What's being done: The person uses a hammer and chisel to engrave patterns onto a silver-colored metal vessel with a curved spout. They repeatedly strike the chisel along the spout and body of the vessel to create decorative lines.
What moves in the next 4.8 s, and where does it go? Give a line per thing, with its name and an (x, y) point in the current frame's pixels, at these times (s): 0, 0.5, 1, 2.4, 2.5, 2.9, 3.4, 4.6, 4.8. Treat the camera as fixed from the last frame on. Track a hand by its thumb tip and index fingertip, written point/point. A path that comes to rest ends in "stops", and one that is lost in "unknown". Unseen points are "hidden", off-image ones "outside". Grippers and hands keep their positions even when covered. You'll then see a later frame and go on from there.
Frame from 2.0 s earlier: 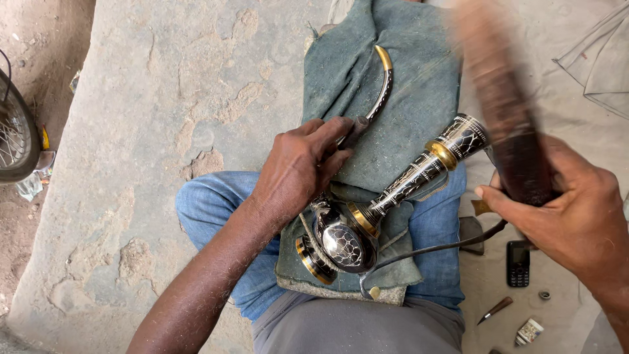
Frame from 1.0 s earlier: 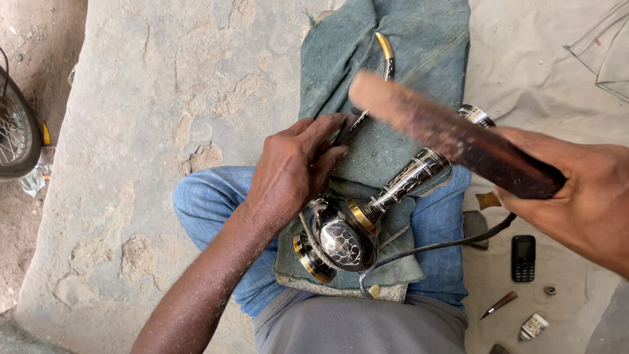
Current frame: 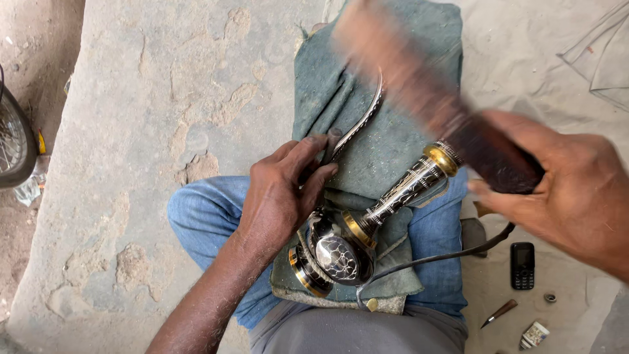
wooden mallet stick: (439, 100) (418, 149) (403, 129) (392, 88) (376, 145) (432, 81) (510, 118) (459, 147) (467, 136)
small dark metal chisel: (328, 148) (321, 159) (316, 158) (305, 163) (304, 166) (304, 165) (295, 168) (306, 166) (308, 167)
left hand: (332, 171)/(327, 139) (329, 174)/(322, 145) (325, 176)/(316, 147) (315, 182)/(302, 156) (315, 181)/(301, 157) (315, 186)/(301, 163) (306, 192)/(298, 165) (309, 189)/(310, 157) (310, 189)/(311, 157)
right hand: (471, 191)/(459, 132) (464, 181)/(449, 124) (451, 170)/(425, 118) (432, 163)/(411, 111) (431, 165)/(406, 113) (409, 167)/(383, 120) (457, 175)/(476, 155) (450, 218)/(453, 185) (453, 214)/(460, 186)

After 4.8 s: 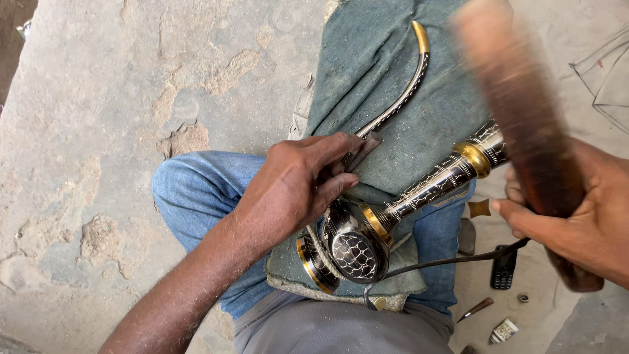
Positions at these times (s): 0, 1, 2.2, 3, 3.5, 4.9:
wooden mallet stick: (526, 138) (456, 171) (500, 138) (484, 136) (491, 121) (596, 204)
small dark metal chisel: (360, 154) (352, 159) (340, 167) (319, 173) (313, 171) (371, 94)
left hand: (359, 181)/(364, 143) (351, 186)/(357, 150) (337, 197)/(347, 159) (318, 200)/(325, 165) (311, 201)/(318, 163) (357, 122)/(389, 74)
right hand: (494, 220)/(507, 191) (498, 229)/(501, 193) (488, 224)/(496, 202) (474, 217)/(486, 198) (475, 218)/(479, 190) (523, 280)/(542, 235)

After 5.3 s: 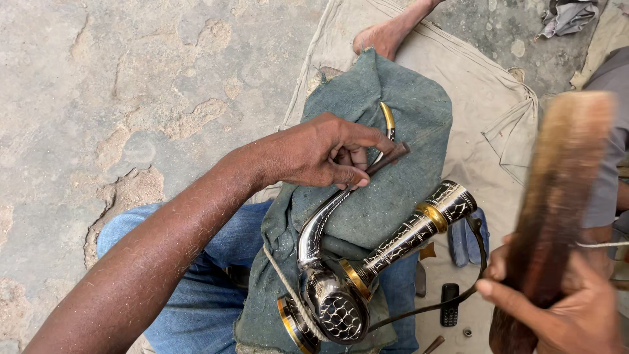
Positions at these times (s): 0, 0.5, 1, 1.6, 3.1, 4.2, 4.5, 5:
wooden mallet stick: (550, 221) (476, 200) (572, 222) (517, 170) (558, 245) (558, 140) (554, 148) (556, 186)
small dark metal chisel: (384, 162) (379, 162) (370, 158) (371, 160) (362, 146) (361, 161) (357, 166) (350, 164)
left hand: (368, 185)/(401, 150) (361, 184)/(394, 154) (354, 180)/(384, 147) (350, 184)/(379, 152) (352, 174)/(378, 142) (346, 185)/(373, 151) (339, 186)/(366, 156) (335, 188)/(363, 156)
right hand: (484, 289)/(503, 250) (484, 250)/(497, 226) (520, 222)/(544, 195) (491, 228)/(507, 190) (494, 278)/(510, 251) (501, 216)/(517, 180) (504, 224)/(513, 188) (494, 218)/(504, 197)

